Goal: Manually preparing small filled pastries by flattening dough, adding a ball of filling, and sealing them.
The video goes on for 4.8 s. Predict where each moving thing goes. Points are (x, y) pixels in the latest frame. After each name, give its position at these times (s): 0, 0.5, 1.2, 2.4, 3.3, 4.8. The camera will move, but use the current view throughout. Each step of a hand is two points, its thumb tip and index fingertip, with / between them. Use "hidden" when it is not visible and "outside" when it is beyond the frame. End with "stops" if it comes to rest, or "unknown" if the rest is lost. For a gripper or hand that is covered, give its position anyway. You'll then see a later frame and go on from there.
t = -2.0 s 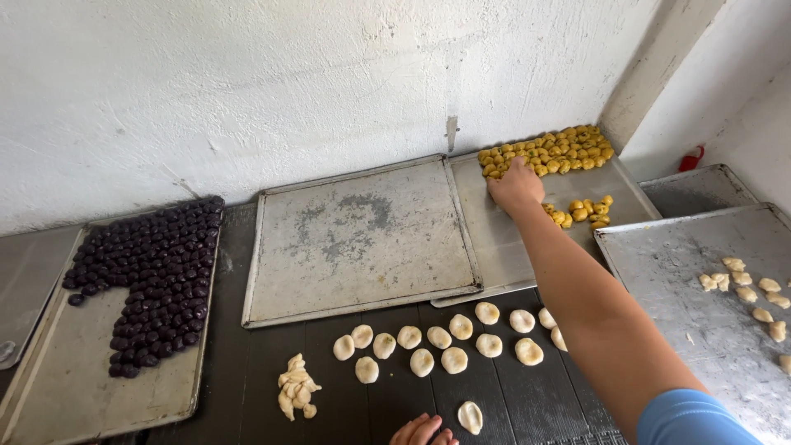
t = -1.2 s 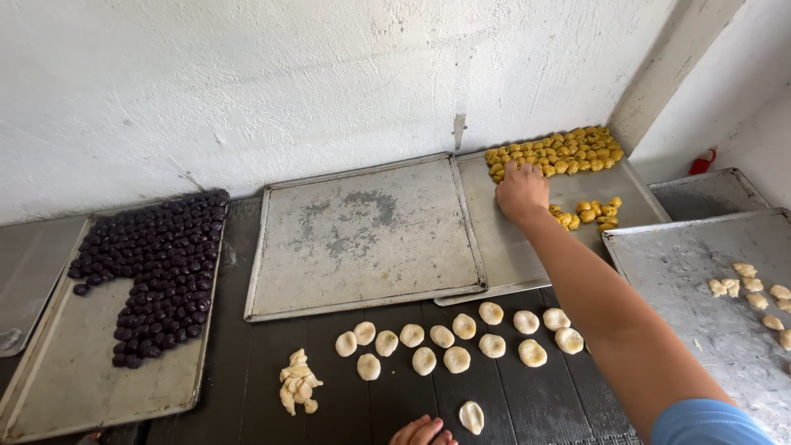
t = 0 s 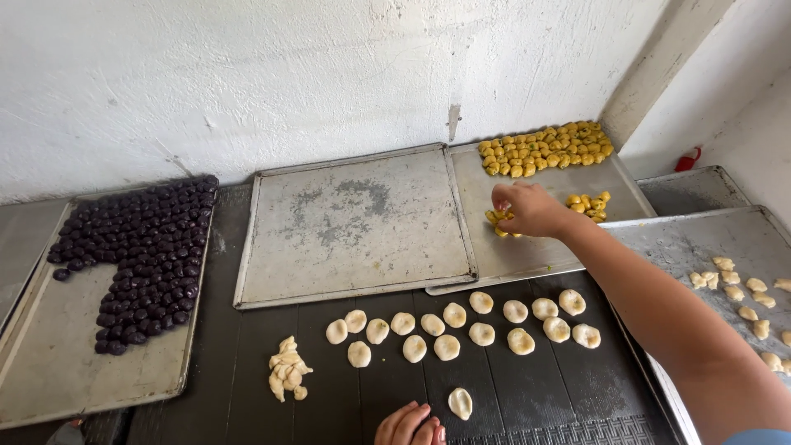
yellow filling ball: hidden hidden (565, 195) (460, 411) (468, 397) hidden
left hand: (439, 424)/(436, 424) (439, 423)/(439, 422) (440, 423)/(438, 423) (450, 397)/(451, 402) (466, 409)/(457, 393) (467, 399)/(467, 375)
right hand: (498, 224)/(496, 210) (521, 208)/(517, 203) (550, 205)/(552, 199) (464, 420)/(463, 402) (478, 397)/(467, 387) (476, 400)/(474, 396)

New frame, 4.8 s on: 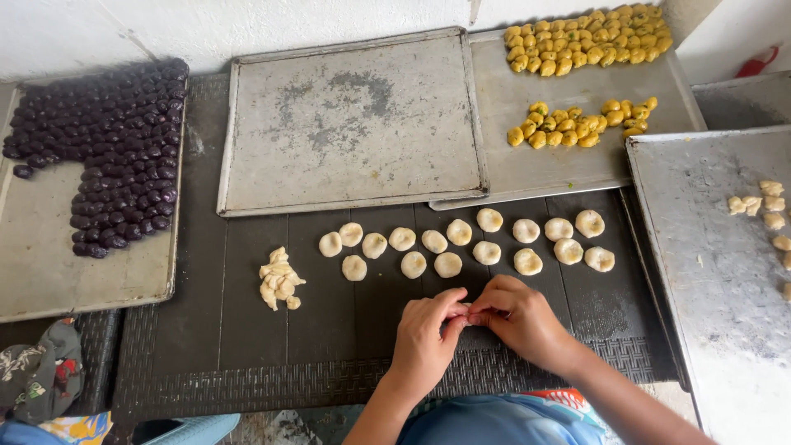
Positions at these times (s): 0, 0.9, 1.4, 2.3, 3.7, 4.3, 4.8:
flattened dough wrapper: (467, 311) (474, 315) (299, 228) stops
small dough piece: hidden hidden hidden hidden hidden (468, 341) (483, 320)
left hand: (464, 318)/(466, 295) (469, 317)/(463, 301) (314, 245)/(301, 229) (431, 305)/(435, 291) (444, 324)/(443, 314) (427, 340)/(418, 312) (425, 331)/(421, 313)
right hand: (473, 319)/(471, 315) (493, 292)/(500, 282) (503, 316)/(510, 298) (456, 320)/(449, 304) (452, 341)/(449, 309) (464, 337)/(459, 310) (520, 314)/(491, 295)

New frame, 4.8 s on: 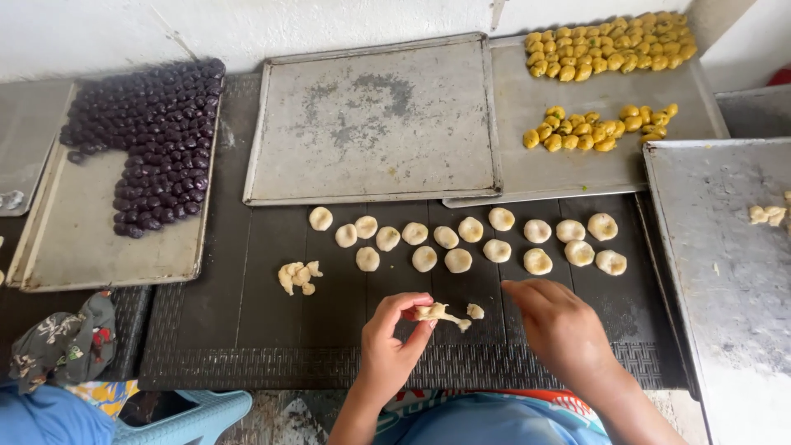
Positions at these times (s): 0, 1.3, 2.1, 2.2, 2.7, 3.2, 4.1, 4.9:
elongated dough piece: hidden (540, 340) (449, 334) (454, 338) (450, 299) stops
ragged dough lump: hidden hidden hidden hidden (498, 354) (509, 331) (526, 295) (526, 295)
plump dough piece: hidden hidden hidden hidden hidden hidden (479, 313) (513, 370)
left hand: (432, 319)/(428, 300) (362, 299)/(367, 288) (430, 331)/(427, 306) (441, 335)/(435, 309) (412, 321)/(414, 314) (426, 316)/(427, 287) (472, 329)/(474, 309) (483, 350)/(487, 354)
right hand: (527, 310)/(499, 290) (557, 343)/(553, 337) (449, 316)/(437, 306) (447, 318)/(437, 310) (490, 340)/(486, 341) (543, 321)/(525, 309) (485, 325)/(471, 300) (517, 367)/(514, 371)

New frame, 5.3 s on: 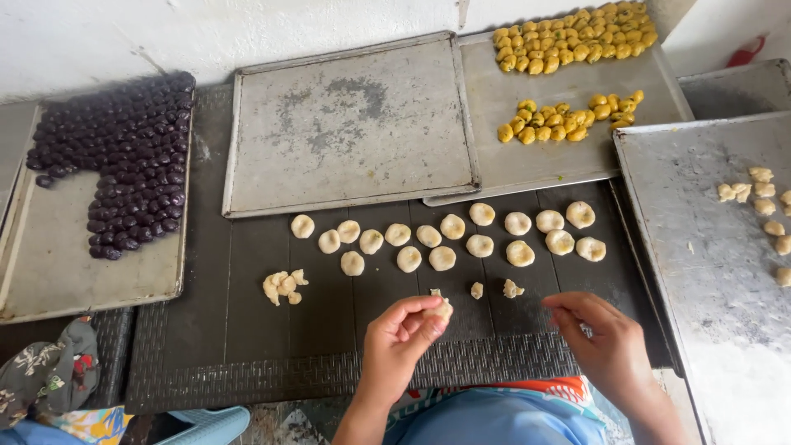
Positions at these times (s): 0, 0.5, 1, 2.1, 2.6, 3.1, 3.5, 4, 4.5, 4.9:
plump dough piece: (526, 338) (557, 306) stops
pale dough piece: (441, 310) (481, 341) (465, 346) (478, 336) (475, 333) (464, 317) stops
small dough piece: hidden hidden hidden hidden hidden hidden hidden hidden (290, 295) (363, 340)
left hand: (440, 325)/(438, 301) (471, 349)/(473, 335) (450, 358)/(448, 353) (380, 326)/(383, 316) (387, 329)/(382, 300) (441, 348)/(445, 332) (486, 361)/(490, 358) (526, 336)/(534, 331) (301, 297)/(290, 296) (372, 338)/(376, 333)
right hand: (556, 312)/(546, 304) (474, 351)/(461, 338) (455, 354)/(446, 348) (476, 340)/(457, 339) (468, 345)/(465, 340) (456, 357)/(456, 332) (496, 366)/(486, 358) (546, 334)/(530, 332) (497, 338)/(485, 328) (508, 333)/(496, 321)

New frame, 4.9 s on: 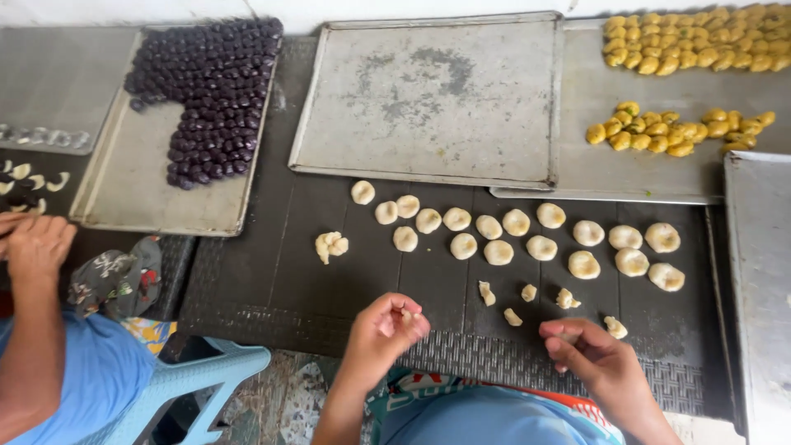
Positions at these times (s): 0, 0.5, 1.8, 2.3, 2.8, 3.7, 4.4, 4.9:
ragged dough lump: (567, 299) (567, 299) (544, 327) (538, 339) (547, 322) (565, 290) stops
small dough piece: (407, 316) hidden (411, 277) stops
knobbly dough piece: hidden hidden hidden hidden hidden (446, 294) (406, 289) (406, 289)
left hand: (417, 316)/(420, 312) (422, 300)/(414, 277) (542, 354)/(537, 331) (463, 309)/(470, 308) (339, 249)/(344, 240) (431, 302)/(437, 291) (489, 355)/(482, 347) (376, 291)/(388, 273)
right hand: (556, 344)/(544, 329) (589, 334)/(584, 325) (537, 339)/(528, 320) (526, 350)/(522, 340) (547, 346)/(529, 346) (525, 314)/(511, 297) (493, 352)/(483, 349) (575, 325)/(560, 315)

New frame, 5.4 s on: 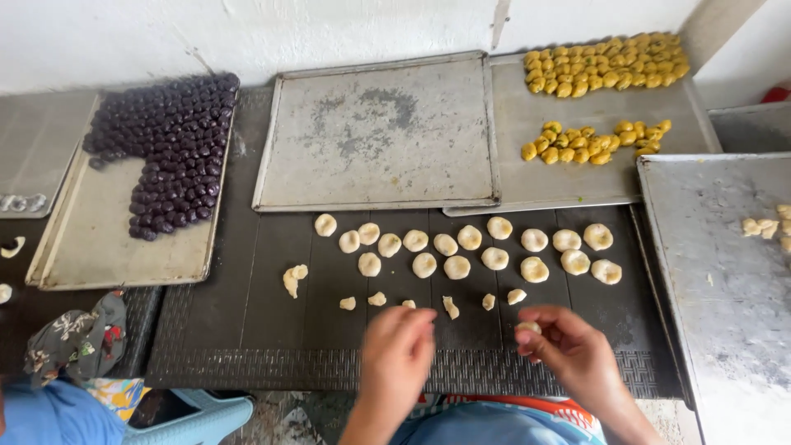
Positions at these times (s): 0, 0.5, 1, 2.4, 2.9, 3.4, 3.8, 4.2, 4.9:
elongated dough piece: (450, 307) (450, 307) (450, 307) (450, 307) (450, 307) (450, 307) (450, 307) (453, 306) (469, 333)
pale dough piece: (528, 329) (494, 331) (464, 334) (468, 349) (485, 337) (479, 337) (483, 340) (482, 339) (596, 272)
left hand: (425, 328)/(431, 317) (474, 361)/(464, 322) (465, 379)/(466, 340) (457, 349)/(462, 341) (493, 352)/(484, 323) (478, 334)/(477, 334) (469, 340)/(469, 330) (451, 314)/(446, 291) (465, 335)/(468, 326)
right hand: (522, 338)/(521, 316) (467, 357)/(464, 329) (536, 187)/(513, 157) (473, 356)/(470, 337) (495, 331)/(486, 332) (496, 340)/(484, 323) (479, 331)/(492, 312) (487, 339)/(477, 317) (479, 334)/(479, 315)

